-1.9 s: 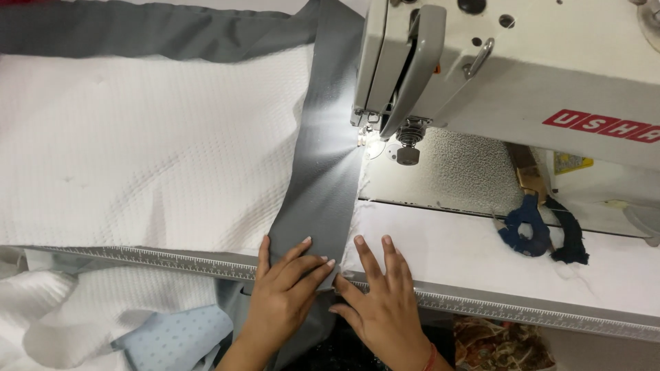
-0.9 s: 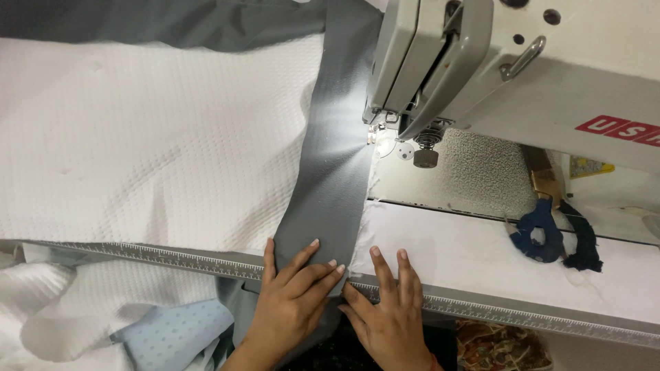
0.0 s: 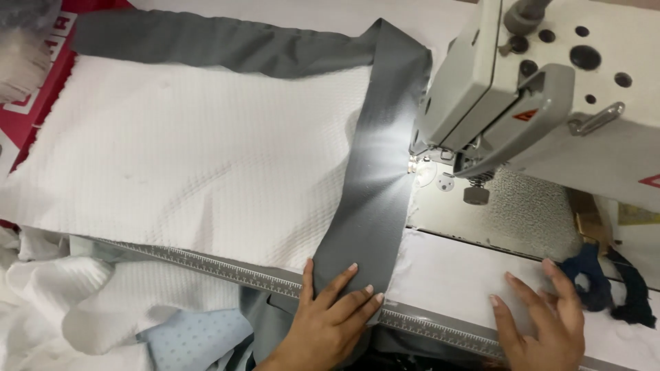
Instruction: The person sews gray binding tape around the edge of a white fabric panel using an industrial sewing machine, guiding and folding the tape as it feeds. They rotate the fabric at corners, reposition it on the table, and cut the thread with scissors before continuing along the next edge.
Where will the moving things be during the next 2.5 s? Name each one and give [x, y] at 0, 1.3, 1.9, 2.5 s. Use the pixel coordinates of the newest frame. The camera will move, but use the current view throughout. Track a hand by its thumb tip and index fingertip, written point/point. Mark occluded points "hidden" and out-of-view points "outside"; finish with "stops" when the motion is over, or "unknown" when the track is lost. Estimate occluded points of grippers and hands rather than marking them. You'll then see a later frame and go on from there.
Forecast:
white fabric panel: [196, 160] [227, 119] [240, 110] [241, 110]
gray binding tape: [376, 175] [389, 126] [396, 112] [396, 112]
left hand: [363, 323]/[376, 299] [402, 213]/[409, 194] [404, 210]/[413, 182] [404, 209]/[413, 181]

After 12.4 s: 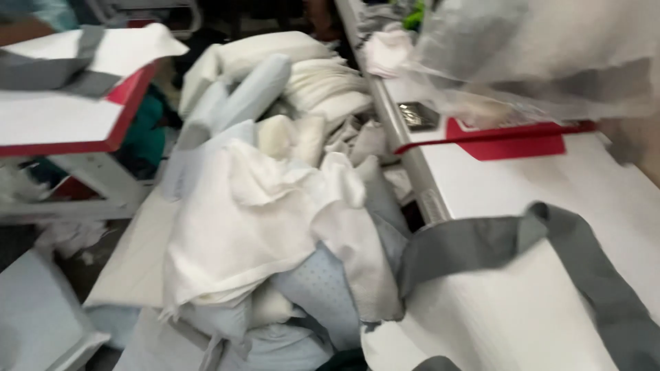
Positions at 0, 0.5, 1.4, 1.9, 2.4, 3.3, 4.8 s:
white fabric panel: [505, 319] [505, 319] [505, 319] [499, 308] [479, 314] [445, 311] hidden
gray binding tape: [577, 253] [330, 315] [446, 341] [427, 339] [405, 350] [412, 363] hidden
left hand: [378, 355]/[387, 339] [198, 279]/[239, 257] [334, 295]/[335, 289] [316, 309]/[314, 294] [302, 305]/[299, 301] [266, 348]/[278, 339] unknown

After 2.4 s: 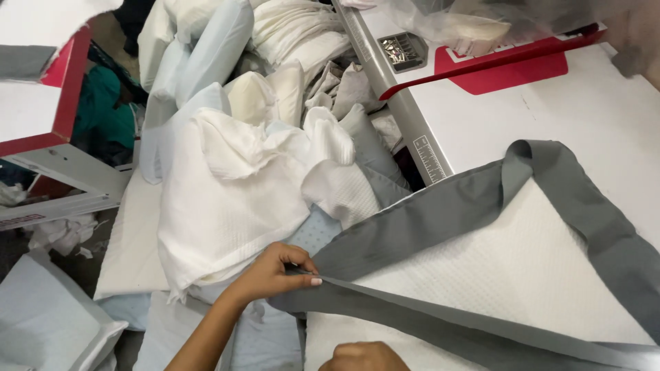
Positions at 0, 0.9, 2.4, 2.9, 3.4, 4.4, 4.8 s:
white fabric panel: [495, 273] [462, 280] hidden [510, 287] [519, 289] [566, 275] [566, 274]
gray binding tape: [423, 319] [433, 338] hidden [559, 369] [599, 366] outside outside
left hand: [314, 283]/[310, 280] [282, 335]/[293, 325] unknown
right hand: outside [303, 338]/[318, 330] unknown

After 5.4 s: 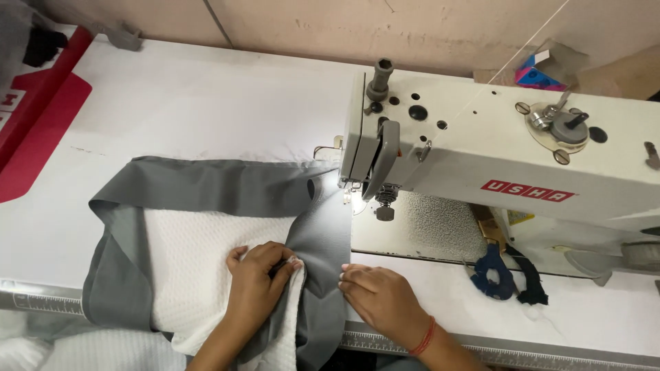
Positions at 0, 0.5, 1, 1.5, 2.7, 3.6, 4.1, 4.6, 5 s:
white fabric panel: [211, 266] [209, 268] [211, 244] [219, 220] [229, 236] [229, 232] [228, 231] stops
gray binding tape: [324, 253] [325, 248] [326, 230] [327, 201] [322, 217] [317, 217] stops
left hand: [297, 261]/[292, 262] [297, 261]/[291, 260] [305, 234]/[299, 237] [307, 197]/[301, 200] [308, 269]/[299, 264] [278, 263]/[275, 267] [287, 270]/[285, 276] [284, 273]/[277, 272] [278, 268]/[271, 266]
right hand: [341, 296]/[340, 290] [345, 315]/[339, 308] [348, 287]/[344, 284] [345, 244]/[342, 237] [331, 308]/[332, 290] [308, 312]/[299, 295] [324, 319]/[315, 304] [334, 319]/[330, 310] [321, 317]/[316, 310]

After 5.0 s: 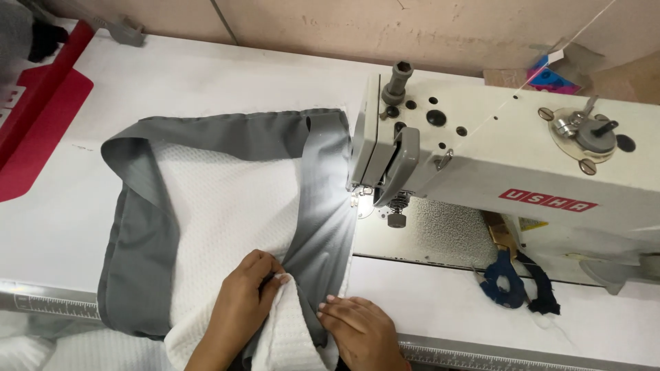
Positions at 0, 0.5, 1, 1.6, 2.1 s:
white fabric panel: [232, 232] [231, 230] [230, 229] [245, 215] [248, 178]
gray binding tape: [325, 227] [324, 222] [326, 220] [331, 213] [333, 181]
left hand: [284, 275]/[277, 272] [283, 274]/[276, 267] [287, 280]/[285, 275] [296, 253]/[293, 251] [308, 205]/[301, 202]
right hand: [328, 326]/[323, 319] [333, 323]/[328, 320] [343, 326]/[337, 321] [348, 301]/[338, 294] [351, 246]/[342, 240]

